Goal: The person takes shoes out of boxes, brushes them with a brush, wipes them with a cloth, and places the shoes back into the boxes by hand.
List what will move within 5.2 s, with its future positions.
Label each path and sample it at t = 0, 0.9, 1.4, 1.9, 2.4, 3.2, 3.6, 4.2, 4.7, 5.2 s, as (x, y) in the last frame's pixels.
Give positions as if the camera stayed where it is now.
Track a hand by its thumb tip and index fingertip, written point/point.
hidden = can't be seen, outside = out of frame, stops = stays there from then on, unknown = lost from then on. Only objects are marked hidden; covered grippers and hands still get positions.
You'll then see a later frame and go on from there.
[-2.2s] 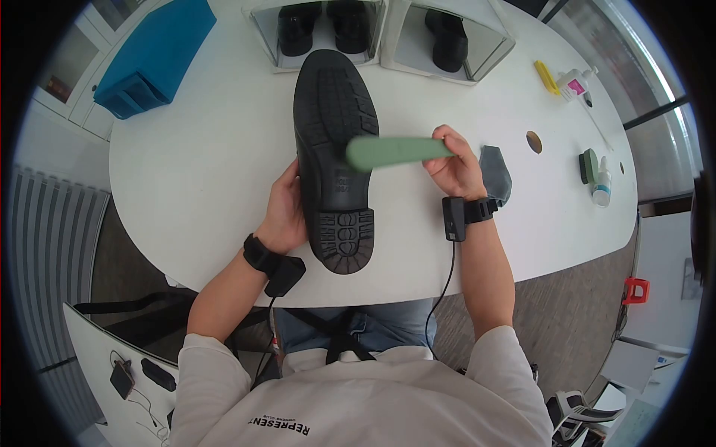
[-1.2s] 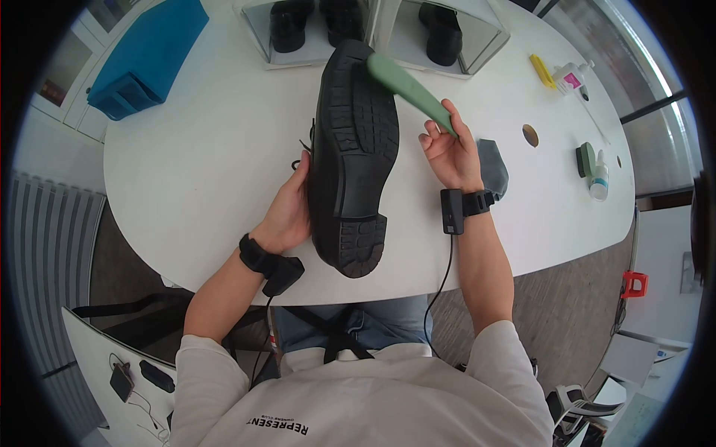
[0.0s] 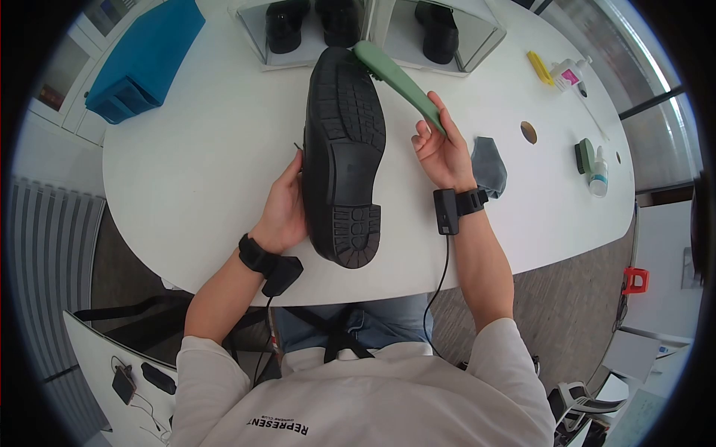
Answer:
green long-handled brush: (403, 84) (389, 149) (389, 106) (393, 93) (390, 112) (416, 86) (415, 81) (405, 85) (395, 90) (392, 94)
right hand: (447, 111)/(428, 96) (438, 129)/(417, 118) (438, 118)/(415, 107) (437, 114)/(417, 100) (434, 120)/(415, 109) (456, 112)/(440, 97) (453, 109)/(436, 93) (447, 110)/(427, 96) (439, 113)/(421, 98) (438, 113)/(420, 101)

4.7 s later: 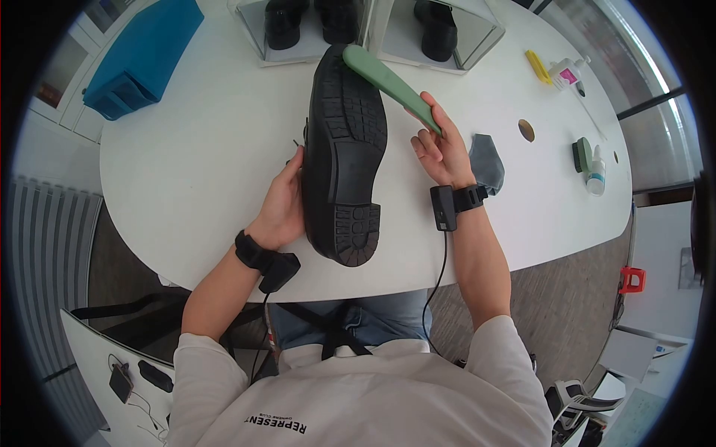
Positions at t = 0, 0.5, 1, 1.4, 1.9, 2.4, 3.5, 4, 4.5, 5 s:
black leather shoe: (343, 156) (341, 158) (342, 156) (342, 155) (340, 156) (337, 160) (317, 146) (320, 144) (303, 144) (300, 143)
green long-handled brush: (394, 86) (391, 90) (390, 97) (389, 108) (387, 122) (381, 137) (395, 101) (358, 168) (389, 118) (370, 114)
left hand: (299, 147)/(336, 151) (298, 148)/(336, 156) (298, 148)/(334, 155) (298, 148)/(335, 154) (296, 147)/(335, 155) (296, 149)/(336, 152) (280, 150)/(321, 146) (280, 147)/(324, 147) (273, 149)/(315, 144) (271, 147)/(313, 143)
right hand: (438, 109)/(420, 94) (437, 110)/(418, 97) (436, 113)/(418, 100) (435, 115)/(416, 108) (433, 121)/(417, 115) (429, 125)/(410, 127) (442, 114)/(426, 107) (405, 140)/(387, 144) (436, 115)/(420, 112) (421, 116)/(403, 113)

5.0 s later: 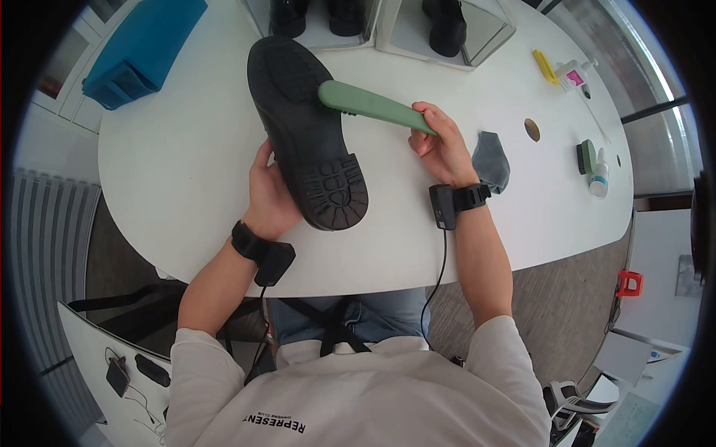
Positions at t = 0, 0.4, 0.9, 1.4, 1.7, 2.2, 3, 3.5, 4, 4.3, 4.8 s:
black leather shoe: (304, 134) (312, 133) (330, 145) (341, 141) (339, 137) (316, 120) (324, 127) (337, 135) (319, 125) (342, 135) (319, 124)
green long-handled brush: (377, 107) (357, 111) (349, 128) (356, 121) (359, 116) (372, 96) (390, 117) (377, 117) (393, 106) (383, 110) (396, 102)
left hand: (274, 138)/(317, 135) (274, 135)/(319, 132) (305, 146)/(328, 141) (354, 201)/(346, 155) (326, 163)/(334, 140) (265, 137)/(291, 127) (276, 137)/(302, 129) (294, 144)/(325, 140) (275, 147)/(294, 135) (304, 144)/(332, 141) (278, 145)/(300, 132)
right hand: (430, 111)/(411, 107) (416, 114)/(395, 110) (405, 122)/(387, 121) (410, 117)/(391, 119) (411, 114)/(395, 113) (422, 113)/(408, 110) (426, 117)/(412, 113) (413, 121)/(394, 111) (424, 112)/(410, 101) (414, 117)/(396, 105) (425, 109)/(410, 97)

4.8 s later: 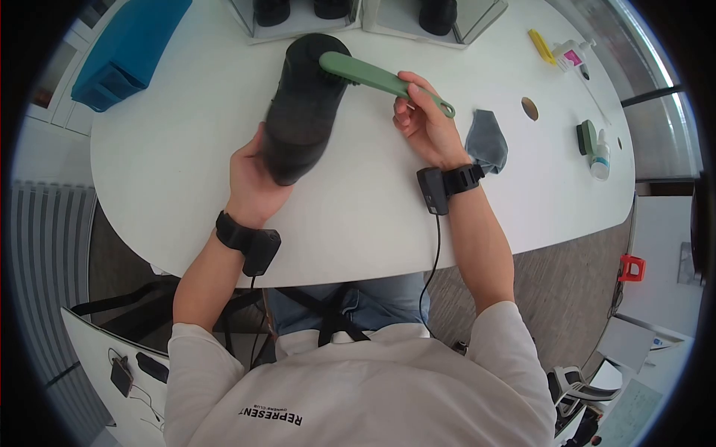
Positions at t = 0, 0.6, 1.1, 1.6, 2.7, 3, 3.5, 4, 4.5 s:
black leather shoe: (304, 107) (278, 106) (318, 111) (301, 106) (322, 116) (297, 103) (323, 118) (316, 114) (314, 109)
green long-handled brush: (384, 80) (380, 79) (371, 89) (373, 88) (365, 100) (376, 93) (365, 101) (366, 99) (373, 96)
left hand: (263, 131)/(285, 117) (246, 140)/(258, 122) (276, 130)/(303, 120) (258, 125)/(281, 113) (280, 126)/(309, 121) (254, 125)/(281, 114) (284, 123)/(309, 116) (272, 118)/(296, 111) (263, 120)/(290, 111)
right hand: (414, 86)/(398, 75) (410, 87)/(393, 75) (402, 93)/(382, 82) (404, 92)/(385, 81) (398, 96)/(376, 88) (410, 91)/(386, 83) (398, 96)/(375, 90) (398, 93)/(375, 87) (406, 91)/(383, 84)

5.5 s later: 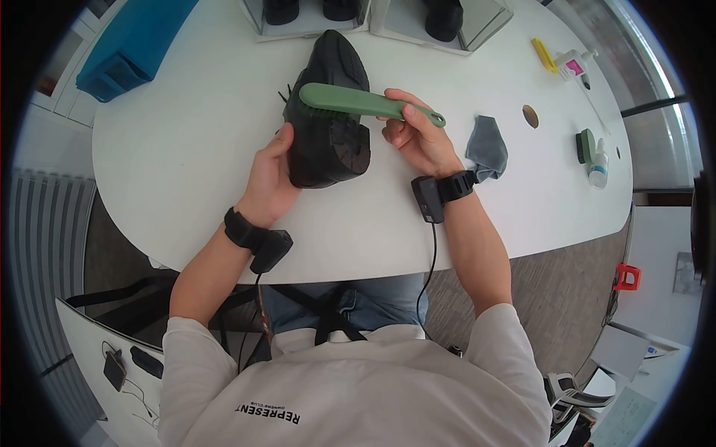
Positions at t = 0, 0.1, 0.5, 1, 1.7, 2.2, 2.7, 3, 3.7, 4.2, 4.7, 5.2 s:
black leather shoe: (328, 118) (326, 118) (304, 103) (321, 106) (324, 105) (317, 102) (315, 102) (304, 100) (316, 106) stops
green long-handled brush: (368, 104) (369, 103) (374, 101) (364, 112) (361, 124) (363, 129) (372, 132) (392, 124) (377, 126) (379, 124) (380, 136) (381, 138)
left hand: (284, 124)/(310, 118) (281, 122)/(308, 116) (257, 122)/(285, 111) (272, 119)/(300, 112) (279, 123)/(303, 117) (272, 120)/(299, 112) (269, 121)/(295, 113) (263, 121)/(288, 109) (271, 123)/(298, 115) (272, 133)/(295, 119) (268, 129)/(290, 123) (266, 126)/(288, 119)
right hand: (408, 104)/(384, 92) (408, 104)/(383, 91) (413, 102)/(389, 89) (404, 111)/(381, 100) (402, 121)/(378, 108) (399, 127)/(379, 113) (408, 130)/(388, 117) (427, 118)/(408, 110) (415, 118)/(395, 113) (416, 116)/(400, 107) (419, 126)/(398, 116) (421, 124)/(399, 117)

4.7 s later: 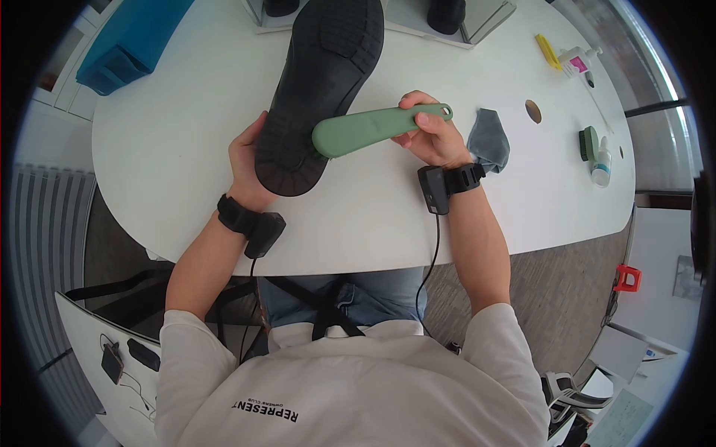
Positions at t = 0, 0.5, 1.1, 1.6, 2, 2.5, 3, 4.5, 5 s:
black leather shoe: (317, 92) (317, 94) (315, 94) (309, 92) (290, 91) (309, 99) (306, 109) (322, 104) (303, 99)
green long-handled brush: (379, 125) (380, 128) (384, 126) (388, 123) (389, 123) (349, 149) (386, 80) (371, 145) (393, 140)
left hand: (265, 118)/(287, 112) (263, 115)/(286, 108) (262, 114)/(283, 108) (257, 120)/(276, 115) (258, 127)/(284, 111) (272, 125)/(301, 122) (269, 126)/(294, 121) (281, 115)/(307, 111) (258, 112)/(278, 101)
right hand: (420, 115)/(398, 105) (421, 114)/(399, 106) (424, 111)/(402, 106) (429, 104)/(408, 102) (424, 102)/(404, 102) (402, 136)/(380, 122) (433, 81)/(417, 71) (415, 123)/(402, 116) (420, 112)/(408, 114)

